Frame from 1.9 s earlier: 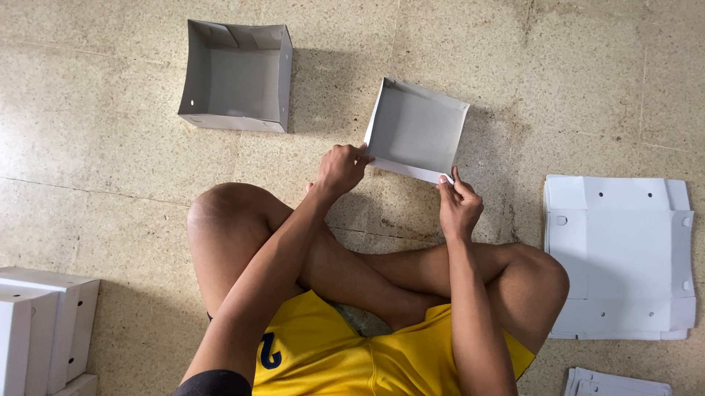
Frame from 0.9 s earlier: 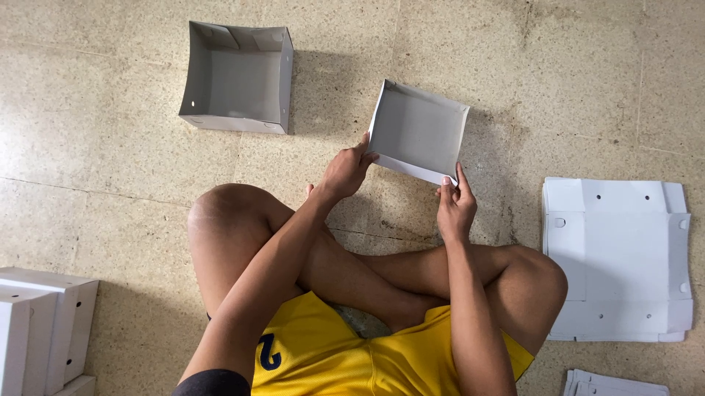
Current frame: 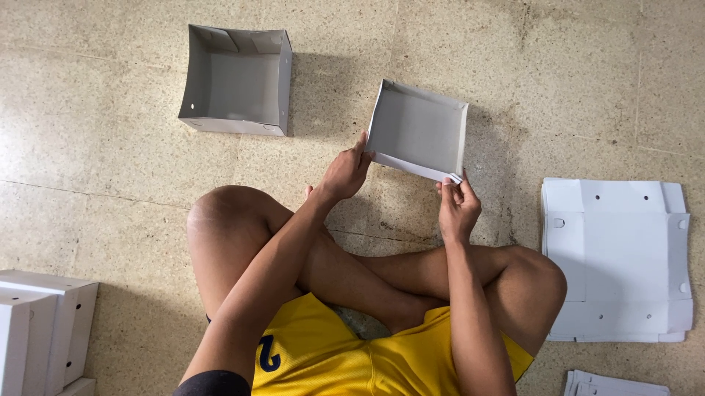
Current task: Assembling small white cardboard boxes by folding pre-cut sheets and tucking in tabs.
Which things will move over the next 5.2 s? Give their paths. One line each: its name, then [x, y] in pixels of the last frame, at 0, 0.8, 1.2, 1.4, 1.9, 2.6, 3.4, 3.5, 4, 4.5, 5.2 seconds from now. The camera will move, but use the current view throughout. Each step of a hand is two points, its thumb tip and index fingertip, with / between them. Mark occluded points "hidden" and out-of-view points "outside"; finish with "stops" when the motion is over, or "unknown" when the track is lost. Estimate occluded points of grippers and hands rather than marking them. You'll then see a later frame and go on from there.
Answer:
shallow white cardboard box lid: [416, 131] [418, 131] [417, 132] [418, 133] [416, 132] [410, 133] [410, 135] [410, 134] [437, 139] [423, 153] [389, 155]
left hand: [371, 157]/[365, 137] [373, 161]/[367, 142] [370, 164]/[368, 146] [370, 167]/[369, 149] [369, 163]/[368, 143] [361, 170]/[357, 152] [360, 168]/[359, 160] [362, 169]/[359, 156] [388, 188]/[389, 174] [407, 216]/[404, 208] [413, 211]/[413, 200]
right hand: [446, 181]/[462, 167] [449, 179]/[466, 166] [446, 182]/[459, 168] [447, 182]/[457, 169] [444, 183]/[457, 167] [430, 188]/[450, 170] [435, 185]/[447, 171] [438, 186]/[454, 170] [452, 179]/[480, 180] [430, 191]/[448, 174] [431, 203]/[425, 202]

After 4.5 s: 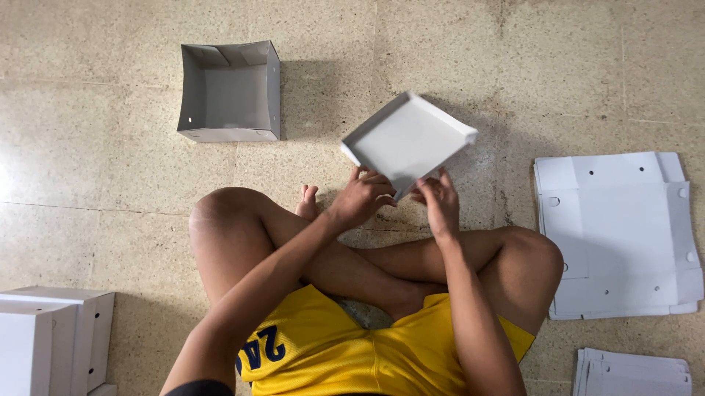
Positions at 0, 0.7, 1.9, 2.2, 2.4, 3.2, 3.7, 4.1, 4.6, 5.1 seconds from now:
shallow white cardboard box lid: [408, 143] [377, 148] [374, 141] [372, 142] [372, 142] [370, 142] stops
left hand: [398, 205]/[395, 198] [403, 199]/[402, 189] [398, 189]/[402, 187] [395, 188]/[401, 186] [396, 189]/[402, 187] [395, 188]/[401, 185] [395, 187]/[400, 187] [396, 187]/[399, 187] [397, 189]/[399, 182] [395, 187]/[398, 189]
right hand: [416, 178]/[434, 162] [420, 190]/[415, 190] [411, 187]/[408, 188] [409, 188]/[408, 187] [409, 188]/[407, 189] [407, 190]/[406, 193] [407, 194]/[408, 192] stops

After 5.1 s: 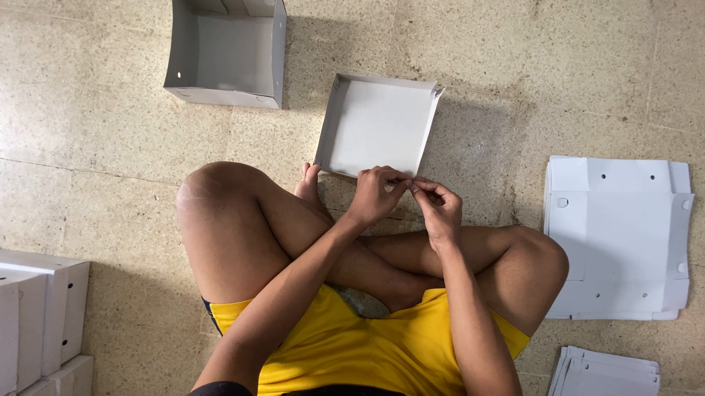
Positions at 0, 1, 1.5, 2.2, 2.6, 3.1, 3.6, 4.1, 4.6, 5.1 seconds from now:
shallow white cardboard box lid: [378, 126] [416, 129] [414, 129] [404, 108] [408, 110] [410, 115] stops
left hand: [405, 178]/[408, 180] [379, 192]/[385, 181] [348, 172]/[345, 152] [355, 151]/[352, 144] [358, 163]/[351, 129] [359, 162]/[356, 138] [361, 163]/[359, 146] [361, 160]/[360, 142] [364, 162]/[358, 134] [366, 166]/[362, 130]
right hand: [412, 188]/[415, 185] [426, 192]/[425, 181] [473, 194]/[493, 160] [437, 168]/[452, 150] [441, 167]/[454, 157] [439, 175]/[447, 153] [438, 175]/[446, 152] [437, 176]/[449, 151] [439, 176]/[460, 148] [438, 178]/[448, 148]

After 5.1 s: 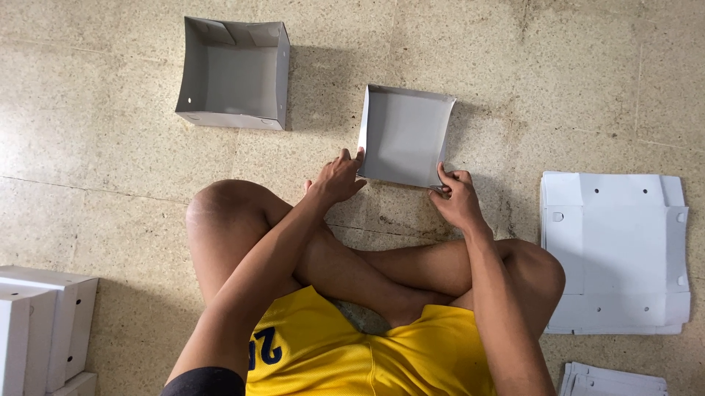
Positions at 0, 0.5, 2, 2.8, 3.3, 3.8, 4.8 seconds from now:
left hand: [363, 184]/[359, 151] [359, 181]/[354, 152] [357, 180]/[353, 158] [357, 179]/[350, 159] [357, 178]/[358, 165] [355, 177]/[351, 163] [353, 177]/[351, 174]
right hand: [433, 194]/[441, 166] [431, 194]/[446, 170] [431, 194]/[446, 173] [429, 193]/[444, 174] [431, 187]/[436, 177] [430, 193]/[443, 177] [431, 193]/[441, 182]

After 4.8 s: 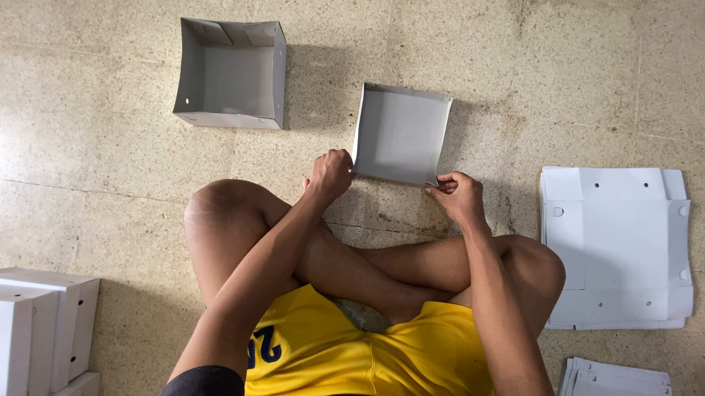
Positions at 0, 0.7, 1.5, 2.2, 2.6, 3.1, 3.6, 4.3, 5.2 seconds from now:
shallow white cardboard box lid: [401, 133] [416, 133] [416, 126] [390, 124] [375, 133] [372, 129] [376, 130] [374, 132] [364, 137]
left hand: [351, 175]/[349, 173] [372, 191]/[357, 186] [425, 180]/[435, 175] [414, 175]/[420, 169] [416, 175]/[422, 170] [417, 173]/[421, 166] [417, 176]/[424, 169] [417, 174]/[419, 175] [412, 169]/[414, 171]
right hand: [429, 191]/[439, 180] [459, 176]/[467, 168] [437, 182]/[460, 177] [427, 180]/[447, 162] [430, 179]/[434, 173] [428, 171]/[430, 168] [428, 174]/[430, 172] [425, 176]/[428, 175] [420, 179]/[423, 173]

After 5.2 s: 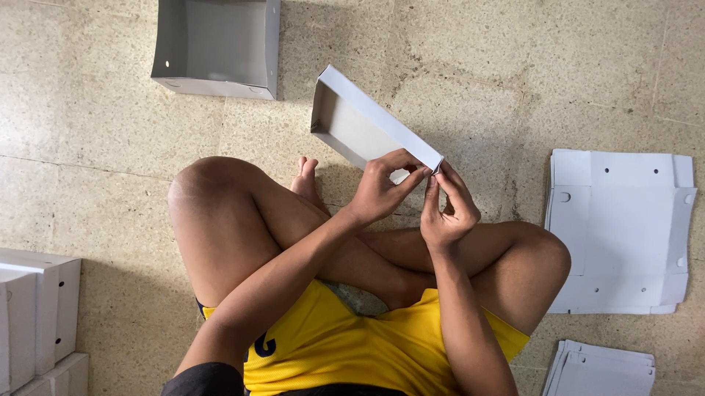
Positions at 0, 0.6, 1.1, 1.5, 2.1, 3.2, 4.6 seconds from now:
shallow white cardboard box lid: [371, 126] [374, 122] [374, 122] [385, 119] [377, 113] [380, 128] [408, 111]
left hand: [427, 169]/[428, 171] [426, 166]/[430, 164] [430, 171]/[432, 169] [428, 179]/[429, 175] [413, 172]/[415, 166] [341, 188]/[348, 156] [341, 146]/[347, 143]
right hand: [433, 178]/[437, 173] [428, 176]/[432, 173] [431, 177]/[444, 169] [430, 180]/[455, 165] [418, 184]/[445, 153] [405, 189]/[407, 188] [431, 174]/[437, 168]

